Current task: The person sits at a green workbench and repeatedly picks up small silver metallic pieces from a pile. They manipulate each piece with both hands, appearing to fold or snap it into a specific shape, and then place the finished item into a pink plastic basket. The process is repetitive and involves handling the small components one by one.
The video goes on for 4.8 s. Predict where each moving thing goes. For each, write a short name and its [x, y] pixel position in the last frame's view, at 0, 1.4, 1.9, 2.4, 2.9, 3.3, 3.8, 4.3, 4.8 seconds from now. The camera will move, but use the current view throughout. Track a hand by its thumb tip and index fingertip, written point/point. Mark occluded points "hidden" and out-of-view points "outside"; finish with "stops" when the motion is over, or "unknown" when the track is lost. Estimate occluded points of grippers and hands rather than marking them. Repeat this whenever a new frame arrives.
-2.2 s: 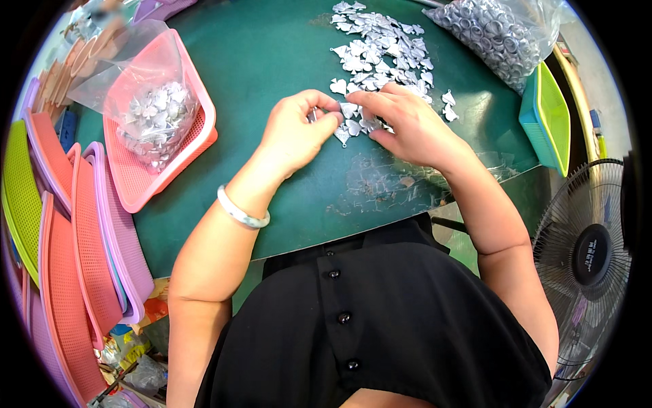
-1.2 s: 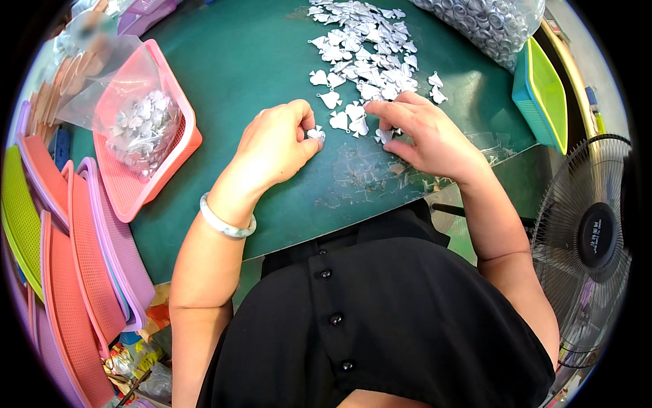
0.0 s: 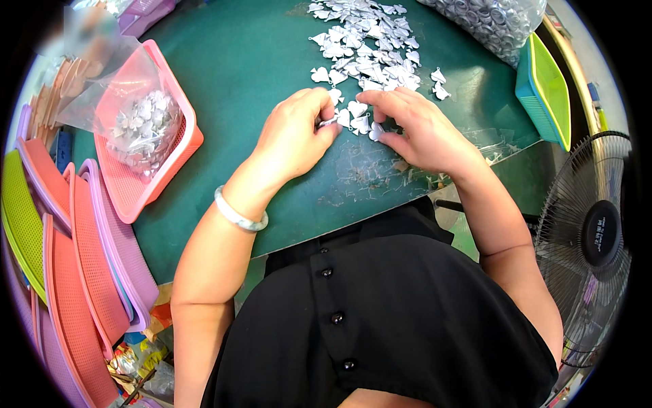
handful of silver spade charms: [325, 122] [314, 124] [279, 104] [282, 110] [298, 126] [300, 126] [303, 129] [286, 119] [316, 106]
left hand: [336, 130]/[324, 117] [316, 90]/[331, 102] [276, 74]/[283, 82] [285, 89]/[293, 79] [310, 91]/[317, 100] [310, 88]/[317, 99] [319, 91]/[319, 95] [291, 85]/[298, 81] [328, 114]/[316, 95]
right hand: [388, 136]/[367, 100] [362, 106]/[347, 81] [343, 107]/[329, 72] [337, 104]/[328, 71] [337, 95]/[327, 54] [341, 97]/[331, 50] [346, 75]/[336, 55] [355, 111]/[328, 76] [373, 99]/[345, 69]

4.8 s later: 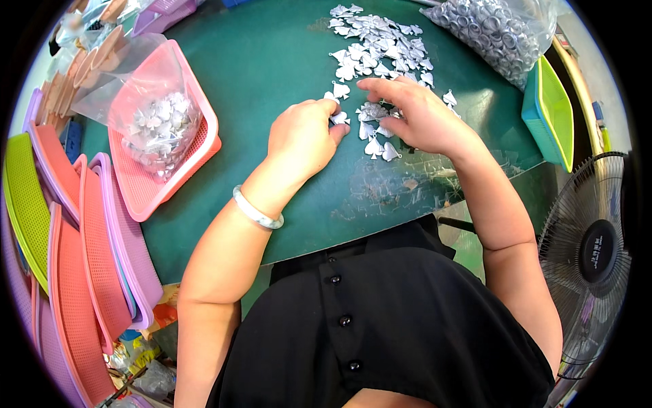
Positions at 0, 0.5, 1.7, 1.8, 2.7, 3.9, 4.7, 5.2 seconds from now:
handful of silver spade charms: [332, 121] [315, 122] hidden hidden [307, 140] [321, 136] [325, 151] [217, 55]
silver spade charm: hidden hidden hidden hidden hidden hidden [320, 174] [253, 197]
left hand: [343, 130]/[333, 110] [335, 134]/[316, 129] [317, 155]/[312, 135] [318, 154]/[312, 131] [320, 153]/[306, 147] [340, 136]/[337, 143] [346, 117]/[341, 119] [233, 31]/[218, 36]
right hand: [387, 118]/[363, 87] [390, 113]/[371, 88] [376, 137]/[359, 114] [387, 131]/[368, 109] [402, 142]/[382, 116] [389, 167]/[382, 139] [363, 115]/[357, 92] [377, 113]/[358, 89]

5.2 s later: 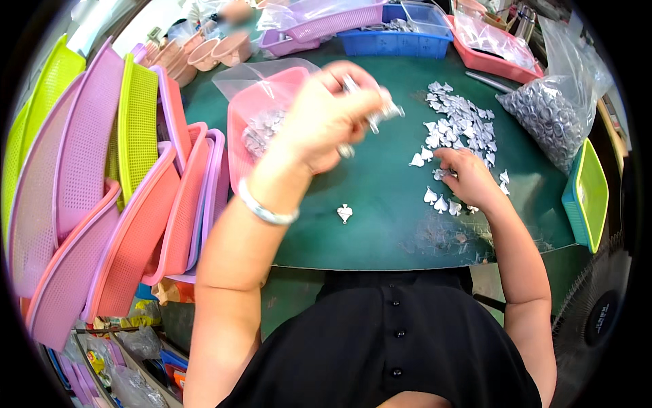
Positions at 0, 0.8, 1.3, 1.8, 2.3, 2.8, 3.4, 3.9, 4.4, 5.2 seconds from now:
handful of silver spade charms: [369, 105] [285, 91] hidden hidden hidden hidden hidden hidden hidden hidden
handful of silver spade charms: hidden hidden hidden hidden hidden [442, 203] [430, 195] [415, 166] [429, 176] [410, 181]
silver spade charm: hidden [417, 167] [397, 183] [373, 207] [373, 210] hidden hidden hidden hidden hidden
left hand: [383, 94]/[372, 93] [280, 106]/[283, 98] [285, 102]/[281, 96] [337, 61]/[329, 62] [401, 159]/[403, 149] [437, 211]/[439, 199] [430, 175]/[441, 182] [432, 175]/[432, 169] [429, 182]/[424, 171] [413, 160]/[420, 166]
right hand: [448, 177]/[438, 155] [415, 180]/[420, 136] [395, 193]/[399, 152] [382, 213]/[377, 183] [480, 197]/[476, 178] [456, 215]/[455, 189] [462, 194]/[458, 167] [455, 199]/[447, 168] [451, 190]/[444, 165] [451, 168]/[445, 152]

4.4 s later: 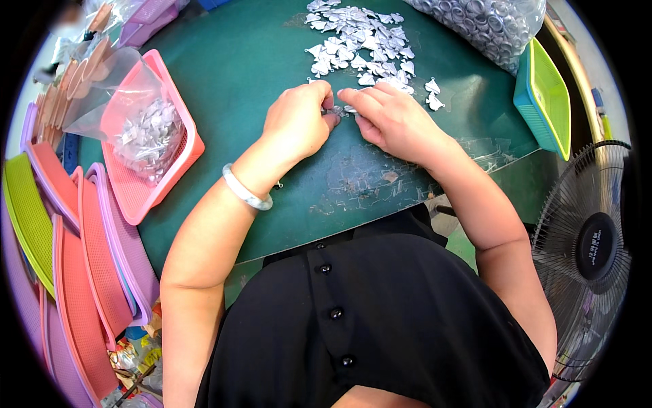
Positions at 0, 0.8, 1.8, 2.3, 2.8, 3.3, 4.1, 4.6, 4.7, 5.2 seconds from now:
handful of silver spade charms: [332, 111] [303, 129] [312, 125] [311, 129] [307, 121] [298, 123] [281, 119] [287, 120] stops
silver spade charm: hidden [357, 116] [338, 117] [339, 100] [344, 96] hidden hidden hidden hidden hidden
left hand: [334, 118]/[323, 108] [298, 101]/[310, 107] [318, 110]/[323, 100] [321, 117]/[322, 106] [287, 90]/[322, 90] [293, 100]/[310, 94] [286, 94]/[289, 89] [290, 94]/[297, 91] [292, 93]/[300, 92] [285, 90]/[294, 94]
right hand: [364, 120]/[345, 93] [353, 96]/[342, 77] [348, 107]/[333, 74] [348, 102]/[339, 63] [355, 95]/[347, 59] [348, 65]/[332, 45] [336, 90]/[304, 75] [333, 76]/[321, 49] [325, 81]/[313, 54] [315, 94]/[296, 55]

